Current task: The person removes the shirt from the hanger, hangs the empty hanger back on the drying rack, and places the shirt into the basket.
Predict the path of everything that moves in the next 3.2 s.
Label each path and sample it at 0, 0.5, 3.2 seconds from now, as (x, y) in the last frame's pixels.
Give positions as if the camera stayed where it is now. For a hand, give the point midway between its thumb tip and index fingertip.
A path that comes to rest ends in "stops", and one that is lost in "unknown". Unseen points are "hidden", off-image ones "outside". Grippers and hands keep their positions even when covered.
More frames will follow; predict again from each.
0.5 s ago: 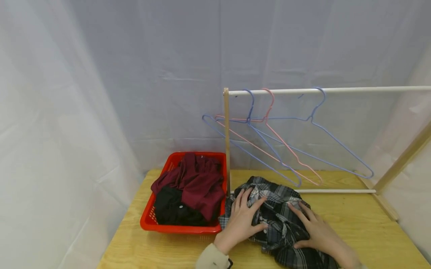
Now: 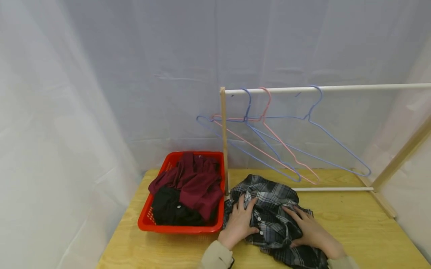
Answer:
black and grey plaid shirt: (273, 220) (267, 226) (243, 218)
left hand: (251, 211) (252, 225) (221, 199)
right hand: (278, 223) (275, 229) (251, 191)

